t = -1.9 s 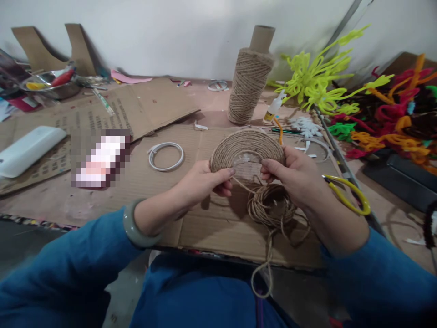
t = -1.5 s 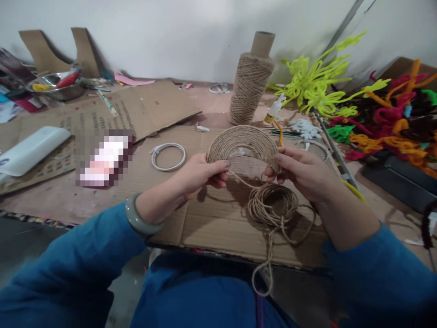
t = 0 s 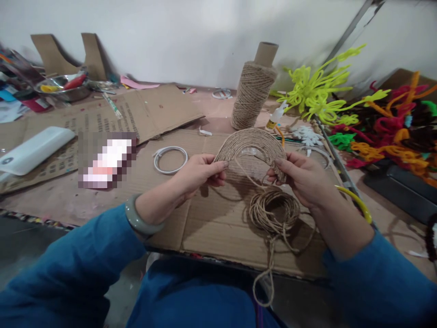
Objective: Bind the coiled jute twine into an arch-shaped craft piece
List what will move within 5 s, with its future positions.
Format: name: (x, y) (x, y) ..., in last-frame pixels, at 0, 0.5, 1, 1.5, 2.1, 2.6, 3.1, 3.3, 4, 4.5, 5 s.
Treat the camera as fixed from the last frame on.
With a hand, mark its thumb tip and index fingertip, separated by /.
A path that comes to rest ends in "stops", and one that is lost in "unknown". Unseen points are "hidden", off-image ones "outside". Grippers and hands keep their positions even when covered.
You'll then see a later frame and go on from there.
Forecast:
arch-shaped jute twine piece: (251, 140) (249, 143) (246, 144) (248, 144) (249, 138) (247, 140) (253, 133) (253, 134) (247, 136) (244, 139) (238, 151)
left hand: (230, 163)/(224, 172) (229, 161)/(224, 172) (229, 164)/(225, 174) (231, 166)/(227, 177) (231, 160)/(223, 171) (228, 163)/(223, 172) (227, 160)/(223, 170) (229, 156)/(225, 167) (226, 164)/(223, 167) (227, 165)/(223, 169) (230, 163)/(226, 162)
right hand: (270, 160)/(275, 164) (267, 163)/(272, 165) (265, 164)/(268, 166) (258, 167)/(267, 168) (268, 161)/(271, 162) (264, 163)/(269, 165) (275, 152)/(277, 158) (275, 153)/(275, 157) (270, 156)/(271, 160) (266, 159)/(268, 164) (261, 165)/(259, 168)

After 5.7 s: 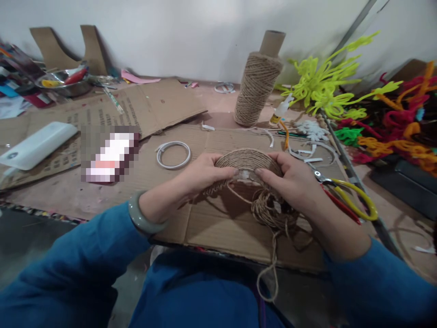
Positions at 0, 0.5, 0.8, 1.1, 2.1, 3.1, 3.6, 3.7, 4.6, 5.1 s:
arch-shaped jute twine piece: (247, 159) (243, 155) (244, 154) (249, 168) (244, 150) (251, 134) stops
left hand: (241, 174)/(236, 175) (237, 167)/(237, 163) (238, 164)/(235, 162) (248, 177)/(244, 178) (231, 147)/(234, 151) (227, 146)/(230, 154) (229, 155)/(228, 158) stops

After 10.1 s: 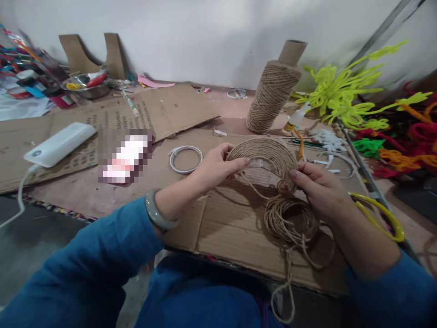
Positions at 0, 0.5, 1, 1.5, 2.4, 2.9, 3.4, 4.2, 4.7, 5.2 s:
arch-shaped jute twine piece: (264, 150) (267, 158) (264, 155) (255, 187) (249, 185) (250, 186) (253, 182) (258, 199) (260, 227) (253, 227)
left hand: (253, 162)/(245, 157) (261, 173)/(255, 169) (259, 168)/(251, 165) (255, 197)/(265, 180) (258, 192)/(261, 173) (259, 192)/(261, 175) (258, 189)/(259, 171) (258, 212)/(257, 180) (259, 239)/(252, 210) (255, 239)/(246, 210)
right hand: (285, 172)/(283, 177) (278, 177)/(284, 154) (287, 173)/(284, 150) (266, 196)/(259, 172) (275, 196)/(271, 200) (273, 194)/(273, 197) (271, 190)/(270, 180) (283, 235)/(284, 218) (267, 242)/(267, 242) (263, 243)/(261, 241)

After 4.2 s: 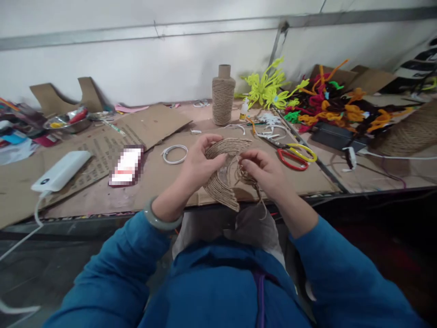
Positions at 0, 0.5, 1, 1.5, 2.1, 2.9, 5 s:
arch-shaped jute twine piece: (224, 150) (233, 169) (229, 172) (227, 170) (223, 172) (221, 174) (222, 176)
left hand: (226, 156)/(221, 141) (234, 176)/(226, 162) (232, 179)/(223, 165) (229, 176)/(223, 162) (225, 176)/(220, 164) (225, 178)/(222, 168) (63, 171)/(55, 167)
right hand: (240, 161)/(242, 158) (236, 172)/(240, 179) (234, 174)/(238, 181) (234, 170)/(238, 182) (236, 165)/(236, 161) (229, 175)/(234, 166) (235, 170)/(240, 163)

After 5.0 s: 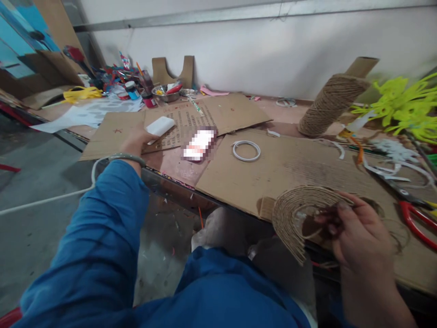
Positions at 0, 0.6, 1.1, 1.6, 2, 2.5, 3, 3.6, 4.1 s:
arch-shaped jute twine piece: (300, 199) (300, 200) (300, 201) (302, 201) (303, 201) (297, 202) (293, 199) stops
white power bank: (158, 128) (165, 137) (163, 144) (169, 151) (166, 153) stops
left hand: (156, 129)/(151, 124) (164, 147)/(147, 129) (164, 155)/(147, 142) (171, 163)/(153, 148) (201, 170)/(189, 151) (310, 222)/(299, 186) (296, 207)/(298, 187) (295, 210)/(295, 192) (294, 211)/(296, 193)
right hand: (332, 203)/(337, 196) (331, 203)/(333, 194) (333, 205)/(336, 196) (336, 203)/(335, 196) (337, 203)/(336, 195) (323, 207)/(326, 201) (314, 215)/(327, 196) (303, 212)/(313, 200) (306, 210)/(313, 197)

